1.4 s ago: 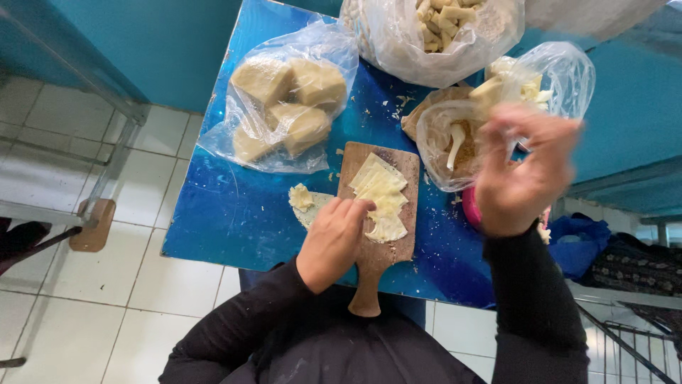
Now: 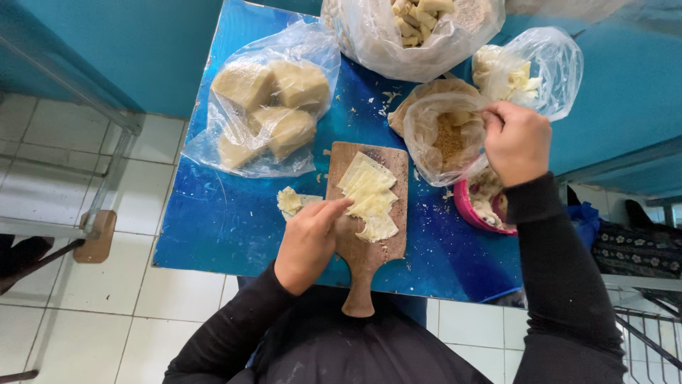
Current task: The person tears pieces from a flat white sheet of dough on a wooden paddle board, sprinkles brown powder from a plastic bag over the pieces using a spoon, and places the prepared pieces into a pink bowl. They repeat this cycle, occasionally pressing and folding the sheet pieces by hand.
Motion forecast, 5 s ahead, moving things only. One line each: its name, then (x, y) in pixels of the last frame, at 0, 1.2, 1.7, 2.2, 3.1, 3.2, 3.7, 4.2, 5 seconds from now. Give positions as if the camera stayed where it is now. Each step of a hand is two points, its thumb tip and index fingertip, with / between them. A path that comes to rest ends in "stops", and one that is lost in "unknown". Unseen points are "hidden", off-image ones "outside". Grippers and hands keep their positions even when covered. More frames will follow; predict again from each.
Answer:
white plastic spoon: (469, 116) (471, 154) (401, 216) (401, 221) (448, 145) stops
left hand: (332, 220)/(348, 203) (356, 214)/(354, 211) (363, 215)/(360, 212) (368, 216)/(370, 210) (360, 226)/(372, 215) (358, 229)/(371, 215) (357, 232)/(371, 217) (357, 233)/(371, 217) (363, 217)/(365, 207)
right hand: (486, 114)/(484, 110) (512, 153)/(503, 151) (436, 224)/(431, 215) (442, 257)/(423, 239) (391, 233)/(396, 229) (390, 233)/(396, 228) (383, 229)/(383, 219) stops

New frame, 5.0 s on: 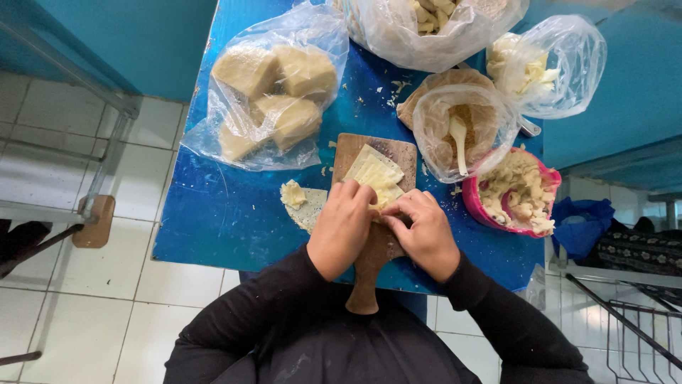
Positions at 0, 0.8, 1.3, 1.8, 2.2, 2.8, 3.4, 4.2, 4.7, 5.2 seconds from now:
thin pale dough wrapper: (376, 212) (380, 210) (383, 208) (383, 206) (382, 203) (382, 199) (377, 200) (389, 202) (389, 189) hidden
left hand: (369, 213)/(372, 202) (370, 210)/(372, 207) (367, 222)/(375, 214) (370, 209)/(375, 209) (367, 213)/(373, 206) (366, 208)/(372, 202) (363, 208)/(364, 197) (395, 216)/(395, 196) (397, 195)/(404, 171) unknown
right hand: (386, 220)/(386, 212) (387, 217)/(383, 206) (392, 214)/(389, 209) (389, 208)/(392, 203) (390, 210)/(389, 205) (394, 206)/(386, 197) (395, 191)/(383, 176) (462, 180)/(466, 163) (499, 195)/(511, 171) (449, 169)/(466, 151)

